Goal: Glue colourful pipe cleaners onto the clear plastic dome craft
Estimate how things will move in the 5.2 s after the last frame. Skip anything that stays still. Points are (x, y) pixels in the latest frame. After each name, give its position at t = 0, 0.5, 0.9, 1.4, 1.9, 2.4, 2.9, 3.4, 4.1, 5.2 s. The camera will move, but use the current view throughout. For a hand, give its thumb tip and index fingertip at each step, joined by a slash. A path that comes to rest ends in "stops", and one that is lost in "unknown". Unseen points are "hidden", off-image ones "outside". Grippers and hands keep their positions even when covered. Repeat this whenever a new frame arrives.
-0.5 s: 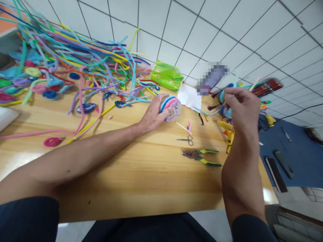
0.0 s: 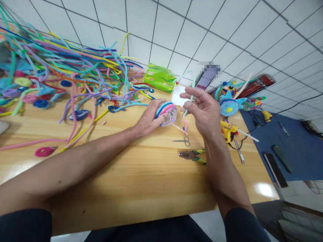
pale green pipe cleaner: (193, 83) (198, 92) (191, 93) (191, 93) (192, 97) (196, 99) (196, 100) (197, 101) (204, 106) (206, 111)
right hand: (183, 100)/(183, 89) (180, 101)/(183, 96) (172, 106)/(177, 98) (171, 107)/(176, 100) (170, 107)/(173, 105) (170, 110)/(174, 109) (172, 111)/(173, 109) (172, 110)/(175, 107) (173, 108)/(176, 109) (177, 110)/(177, 112)

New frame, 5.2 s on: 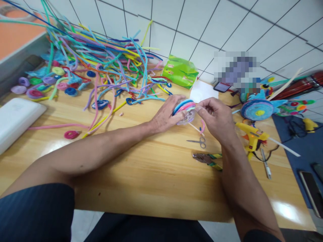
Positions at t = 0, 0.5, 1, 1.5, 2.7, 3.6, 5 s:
right hand: (196, 108)/(196, 110) (194, 109)/(196, 113) (195, 110)/(196, 113) (192, 110)/(196, 114) (192, 113)/(193, 115) (195, 112)/(195, 111) (191, 111)/(195, 110)

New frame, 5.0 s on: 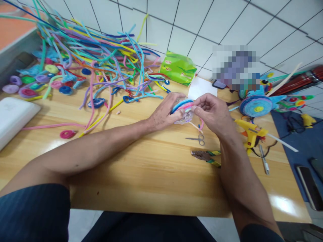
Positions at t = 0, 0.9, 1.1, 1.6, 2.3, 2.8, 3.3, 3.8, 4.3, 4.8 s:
pale green pipe cleaner: (232, 110) (231, 110) (231, 111) (230, 110) (230, 110) (232, 109) (231, 110) (233, 109) (224, 111) (223, 111)
left hand: (185, 112)/(186, 99) (190, 109)/(183, 100) (187, 109)/(182, 99) (185, 108)/(181, 99) (187, 112)/(181, 100) (185, 107)/(180, 99) (187, 109)/(183, 95) (187, 104)/(184, 98) (185, 101)/(182, 97) (187, 100)/(182, 98)
right hand: (190, 108)/(193, 107) (183, 111)/(192, 108) (184, 111)/(191, 108) (184, 111)/(191, 107) (183, 111)/(190, 108) (185, 110)/(192, 107) (185, 109)/(192, 107) (186, 106)/(194, 103) (183, 114)/(186, 105) (183, 110)/(188, 104)

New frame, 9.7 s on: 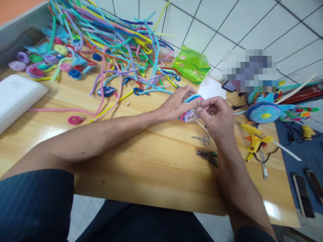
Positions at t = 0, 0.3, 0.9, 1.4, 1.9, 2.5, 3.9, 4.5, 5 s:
pale green pipe cleaner: (237, 114) (240, 113) (238, 114) (243, 113) (235, 114) (205, 102) (245, 114) stops
left hand: (201, 101)/(195, 96) (202, 104)/(197, 98) (202, 102)/(196, 97) (201, 101)/(196, 97) (200, 100)/(195, 96) (201, 100)/(194, 97) (203, 108)/(199, 98) (199, 109)/(197, 99) (202, 110)/(198, 99)
right hand: (193, 108)/(201, 107) (193, 109)/(202, 108) (192, 108)/(201, 107) (203, 103)/(204, 106) (192, 110)/(198, 112) (206, 105)/(207, 104) (198, 105)/(205, 108) (202, 109)/(205, 110) (200, 109)/(205, 109)

